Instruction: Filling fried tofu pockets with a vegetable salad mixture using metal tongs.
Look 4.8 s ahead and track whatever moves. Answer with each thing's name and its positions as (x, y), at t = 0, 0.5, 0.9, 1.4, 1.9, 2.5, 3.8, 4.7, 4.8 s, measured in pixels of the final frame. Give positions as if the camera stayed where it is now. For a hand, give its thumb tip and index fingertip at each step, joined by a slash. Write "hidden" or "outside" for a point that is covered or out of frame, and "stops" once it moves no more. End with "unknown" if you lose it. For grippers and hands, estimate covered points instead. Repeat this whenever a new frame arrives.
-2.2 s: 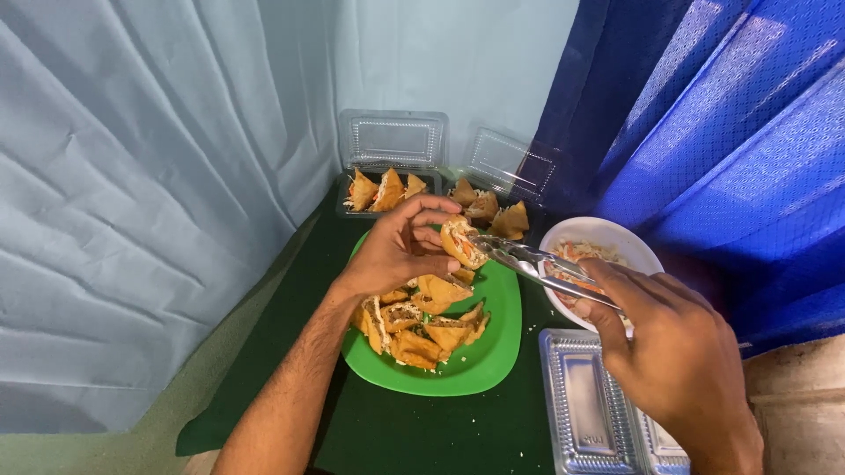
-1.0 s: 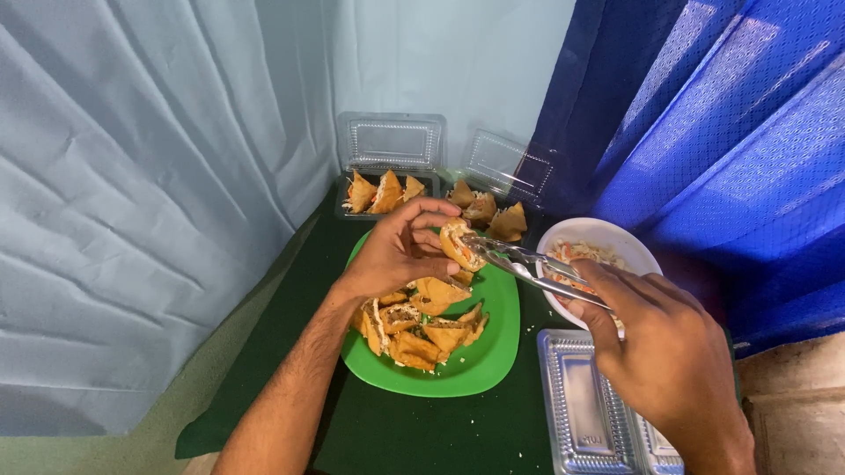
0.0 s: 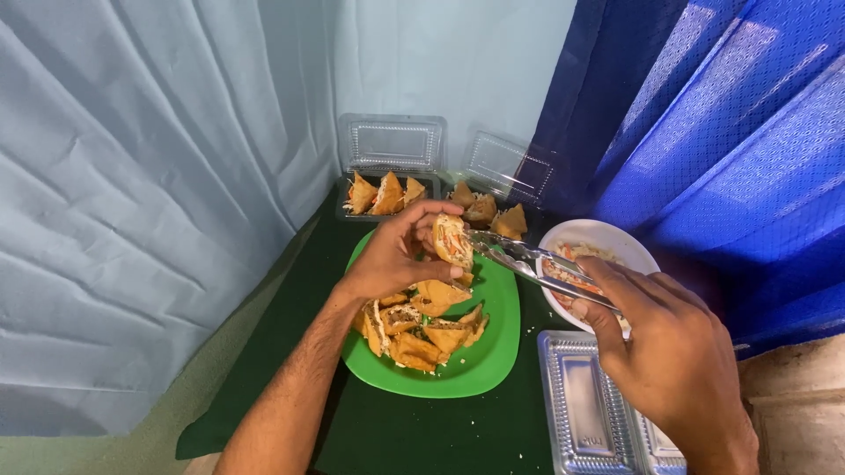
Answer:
right hand: (583, 306)/(584, 261) (577, 310)/(570, 258) (571, 311)/(567, 265) (575, 308)/(569, 259) (565, 308)/(555, 262) (564, 310)/(554, 264) (567, 304)/(564, 258) (569, 309)/(555, 262) (566, 306)/(556, 263)

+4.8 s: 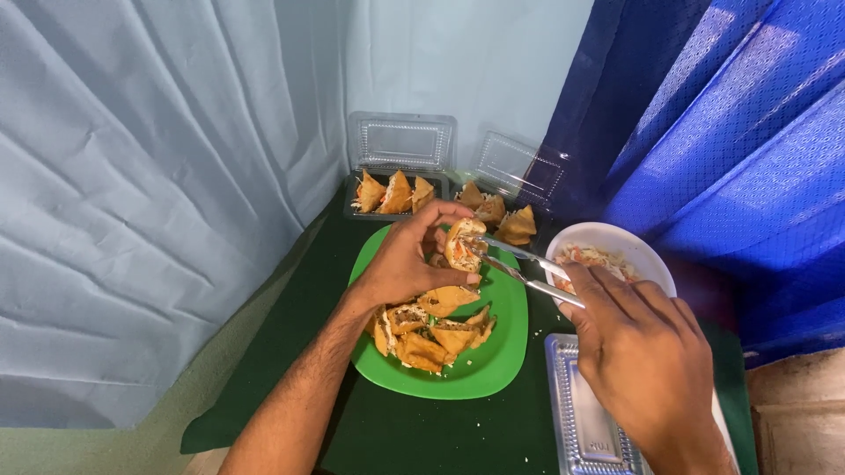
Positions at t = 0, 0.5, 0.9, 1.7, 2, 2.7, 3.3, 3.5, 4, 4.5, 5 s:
metal tongs: (558, 281) (561, 280) (561, 282) (561, 284) (567, 280) (563, 284) (565, 282) (574, 276) (574, 274) (581, 269) (574, 280)
stuffed fried tofu pocket: (465, 245) (464, 245) (465, 245) (467, 246) (467, 244) (469, 248) (468, 246) (460, 244) (449, 226) (463, 233) (467, 236)
left hand: (476, 281)/(472, 223) (474, 280)/(470, 220) (475, 280)/(471, 220) (476, 280)/(472, 222) (476, 280)/(470, 220) (479, 283)/(476, 226) (477, 281)/(472, 223) (478, 276)/(457, 219) (455, 259)/(457, 207) (468, 249)/(470, 217) (468, 253)/(472, 223)
right hand: (577, 310)/(569, 265) (587, 310)/(577, 263) (585, 313)/(575, 268) (579, 315)/(572, 270) (593, 313)/(585, 261) (581, 314)/(575, 267) (586, 314)/(581, 263) (599, 309)/(599, 263) (595, 309)/(595, 260) (621, 307)/(600, 260) (612, 321)/(588, 263)

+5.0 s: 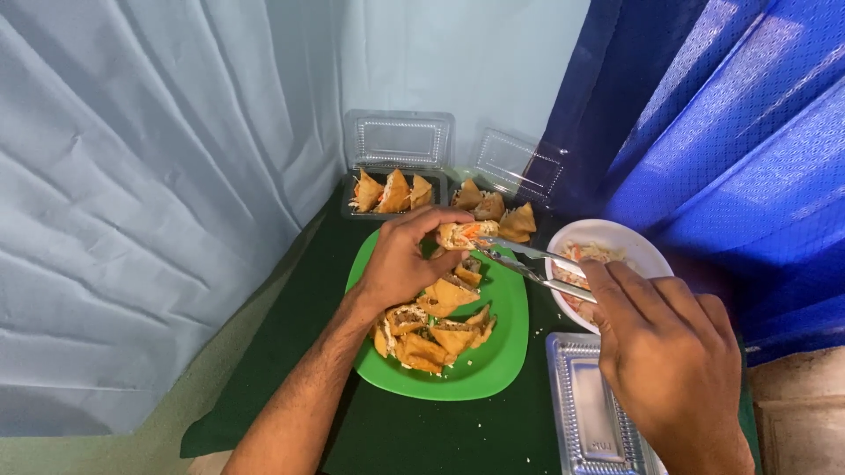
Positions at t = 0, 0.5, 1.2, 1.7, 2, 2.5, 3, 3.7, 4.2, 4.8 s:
metal tongs: (574, 278) (566, 276) (576, 264) (563, 262) (579, 263) (587, 270) (578, 271) (584, 273) (569, 274) (575, 271)
right hand: (614, 320)/(589, 261) (611, 314)/(578, 262) (624, 296)/(604, 256) (612, 303)/(581, 252) (631, 299)/(607, 254) (636, 306)/(616, 257) (625, 306)/(600, 259) (626, 309)/(607, 262) (626, 312)/(588, 262) (630, 316)/(599, 260)

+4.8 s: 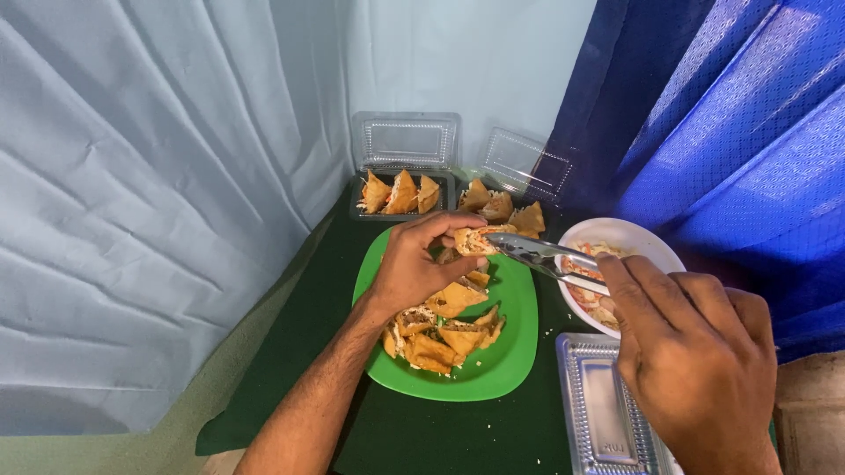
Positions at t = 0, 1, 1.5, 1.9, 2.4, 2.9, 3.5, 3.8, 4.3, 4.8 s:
metal tongs: (584, 270) (678, 250) (667, 307) (677, 282) (665, 293) (671, 278) (656, 286) (665, 279) (659, 281) (649, 284)
stuffed fried tofu pocket: (481, 240) (467, 218) stops
left hand: (485, 259)/(484, 225) (471, 242)/(453, 207) stops
right hand: (640, 316)/(608, 259) (699, 283)/(720, 239) (697, 336)/(686, 293) (703, 313)/(702, 269) (697, 321)/(677, 285) (693, 313)/(693, 266) (682, 312)/(672, 277) (690, 310)/(682, 271) (681, 312)/(673, 271) (683, 310)/(658, 276)

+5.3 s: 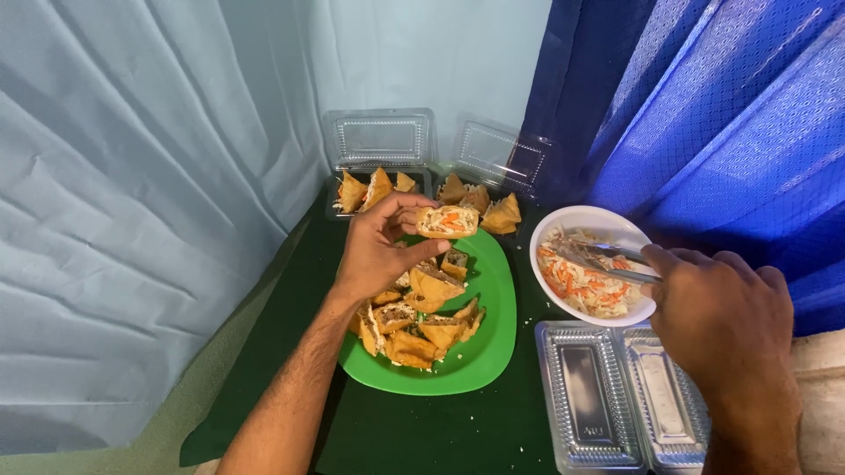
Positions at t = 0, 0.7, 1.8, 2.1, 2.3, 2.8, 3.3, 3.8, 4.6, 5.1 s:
metal tongs: (630, 264) (626, 264) (567, 266) (568, 268) (565, 270) (588, 260) (650, 257) (644, 276) (642, 276) (659, 293)
stuffed fried tofu pocket: (448, 222) (449, 224) (467, 249) (466, 250) (466, 249) (466, 242) (448, 225) stops
left hand: (446, 245)/(433, 207) (449, 247)/(437, 211) (463, 276)/(458, 236) (463, 277)/(458, 237) (463, 275)/(458, 236) (462, 270)/(456, 231) (446, 250)/(436, 212) stops
right hand: (655, 291)/(644, 253) (651, 289)/(637, 256) (605, 301)/(587, 250) (606, 297)/(589, 257) (597, 302)/(582, 260) (627, 291)/(609, 243) (674, 287)/(676, 244) (668, 306)/(662, 260) (662, 289)/(670, 307) (682, 298)/(690, 335)

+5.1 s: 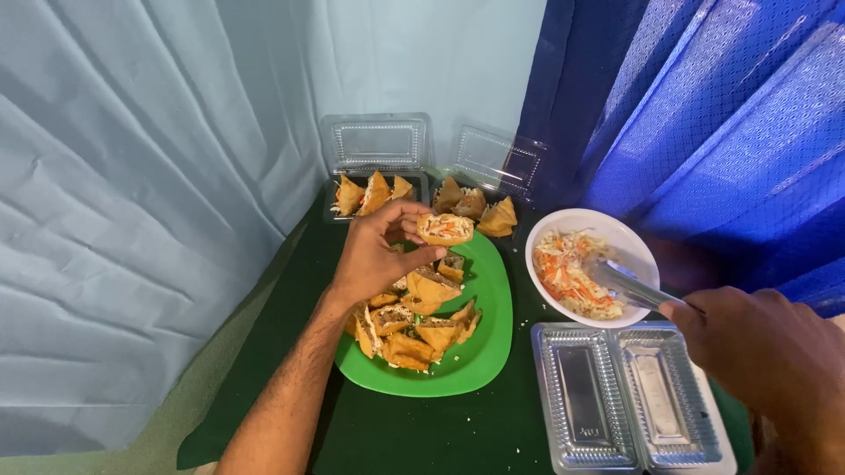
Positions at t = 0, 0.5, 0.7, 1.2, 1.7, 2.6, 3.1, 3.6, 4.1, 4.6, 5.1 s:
metal tongs: (651, 294) (637, 271) (650, 294) (655, 265) (647, 276) (637, 269) (632, 268) (633, 262) (630, 265) (638, 255) (614, 256)
right hand: (673, 298)/(682, 335) (674, 294)/(674, 297) (673, 315)/(679, 319) (679, 284)/(692, 244) (664, 307)/(668, 255) (661, 289)/(654, 261) (653, 299)/(651, 257) (662, 282)/(665, 258) (656, 286)/(656, 265) (668, 273)/(677, 245) (648, 279)/(651, 247)

